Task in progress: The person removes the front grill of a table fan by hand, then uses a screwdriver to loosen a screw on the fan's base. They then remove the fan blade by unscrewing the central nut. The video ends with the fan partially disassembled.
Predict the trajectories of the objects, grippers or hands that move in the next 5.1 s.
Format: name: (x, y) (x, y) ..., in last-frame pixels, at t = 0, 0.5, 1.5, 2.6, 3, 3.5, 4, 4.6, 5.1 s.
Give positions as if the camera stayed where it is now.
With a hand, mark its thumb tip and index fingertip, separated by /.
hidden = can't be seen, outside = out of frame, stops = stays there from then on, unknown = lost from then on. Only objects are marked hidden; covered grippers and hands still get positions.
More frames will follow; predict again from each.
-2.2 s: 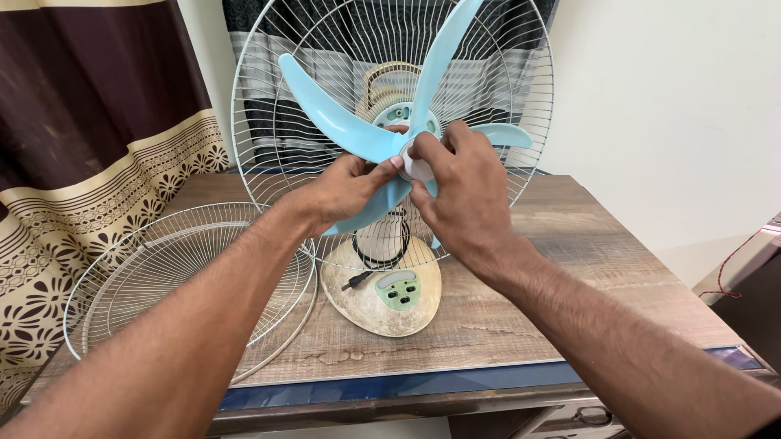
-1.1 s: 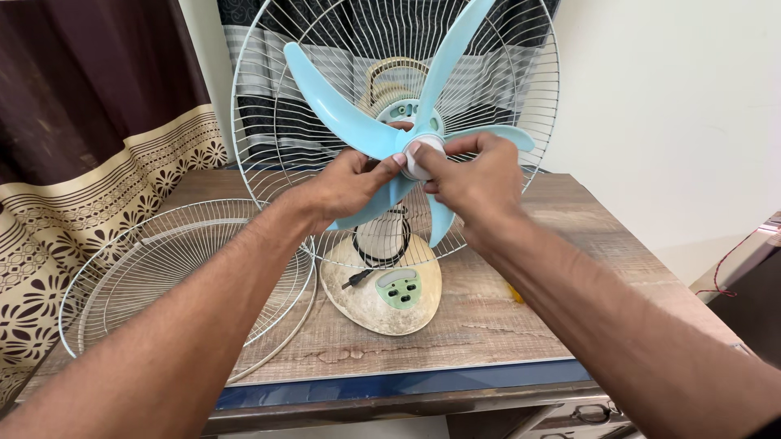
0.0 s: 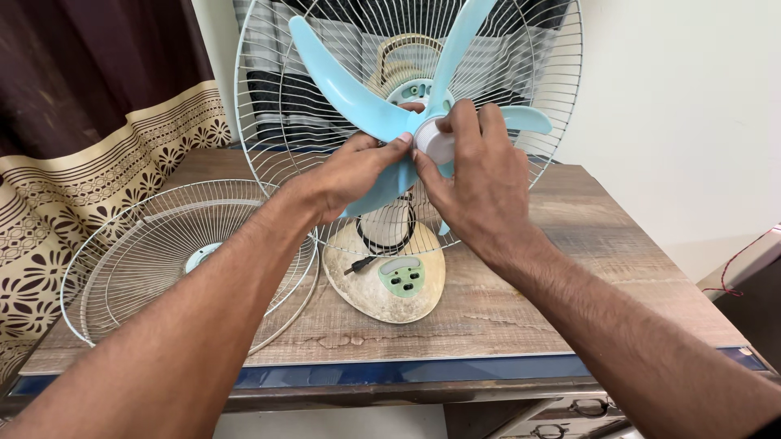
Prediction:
left hand: (405, 134)/(419, 136) (411, 150)/(414, 114) (409, 139)/(415, 109) (412, 146)/(418, 114) (409, 147)/(419, 116) (408, 148)/(415, 116) (410, 147)/(419, 129) (407, 146)/(414, 118) (406, 144)/(414, 132)
right hand: (417, 154)/(448, 125) (464, 124)/(434, 155) (427, 153)/(468, 137) (434, 174)/(453, 128) (462, 142)/(425, 182) (443, 172)/(477, 135) (445, 138)/(448, 163) (445, 157)/(476, 136) (430, 140)/(457, 145)

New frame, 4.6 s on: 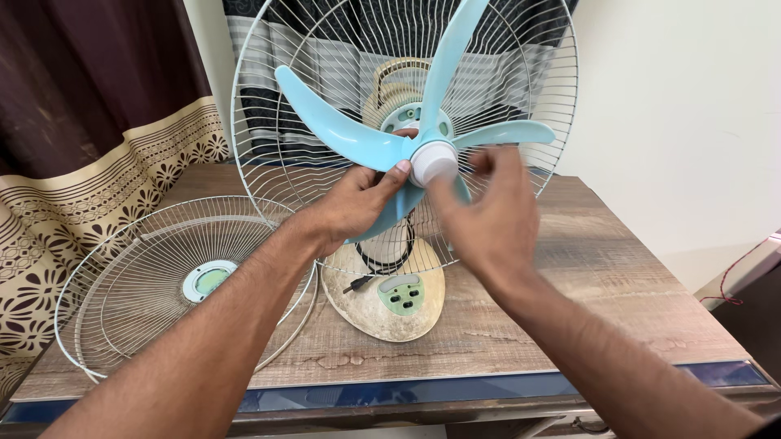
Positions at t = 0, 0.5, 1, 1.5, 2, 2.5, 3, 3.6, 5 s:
left hand: (402, 165)/(409, 136) (401, 163)/(409, 150) (405, 159)/(420, 174) (406, 161)/(413, 132) (404, 158)/(421, 169) (404, 157)/(411, 153) (404, 157)/(414, 131) stops
right hand: (440, 177)/(471, 155) (424, 160)/(452, 163) (458, 163)/(416, 179) (432, 198)/(454, 147) (455, 164)/(420, 188) (431, 200)/(469, 142) (453, 156)/(426, 189) (426, 192)/(471, 144) (424, 200)/(465, 141)

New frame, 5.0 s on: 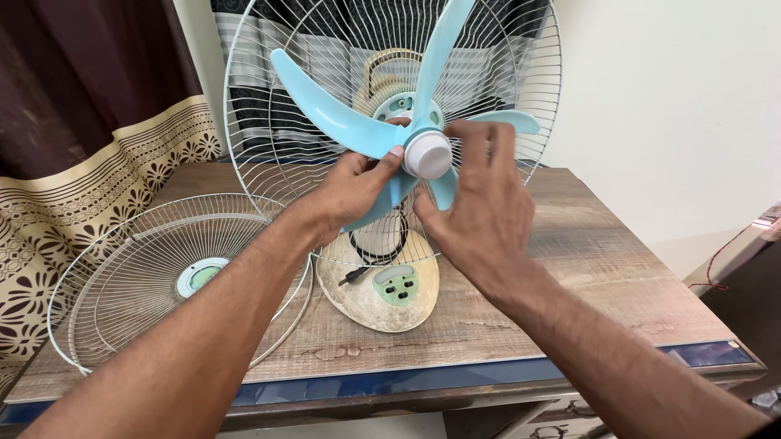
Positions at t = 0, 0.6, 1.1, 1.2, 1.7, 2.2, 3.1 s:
white plastic blade nut: (428, 156) (426, 155) (427, 155) (428, 155) (447, 157) (440, 170) (401, 240)
left hand: (398, 150)/(405, 124) (399, 149)/(407, 123) (398, 147)/(402, 124) (398, 146)/(402, 123) (402, 149)/(403, 124) (400, 158)/(381, 143) (397, 271)/(383, 229)
right hand: (421, 190)/(460, 131) (442, 162)/(412, 174) (431, 163)/(474, 155) (420, 189)/(465, 133) (463, 139)/(433, 179) (464, 158)/(428, 194) (407, 269)/(405, 231)

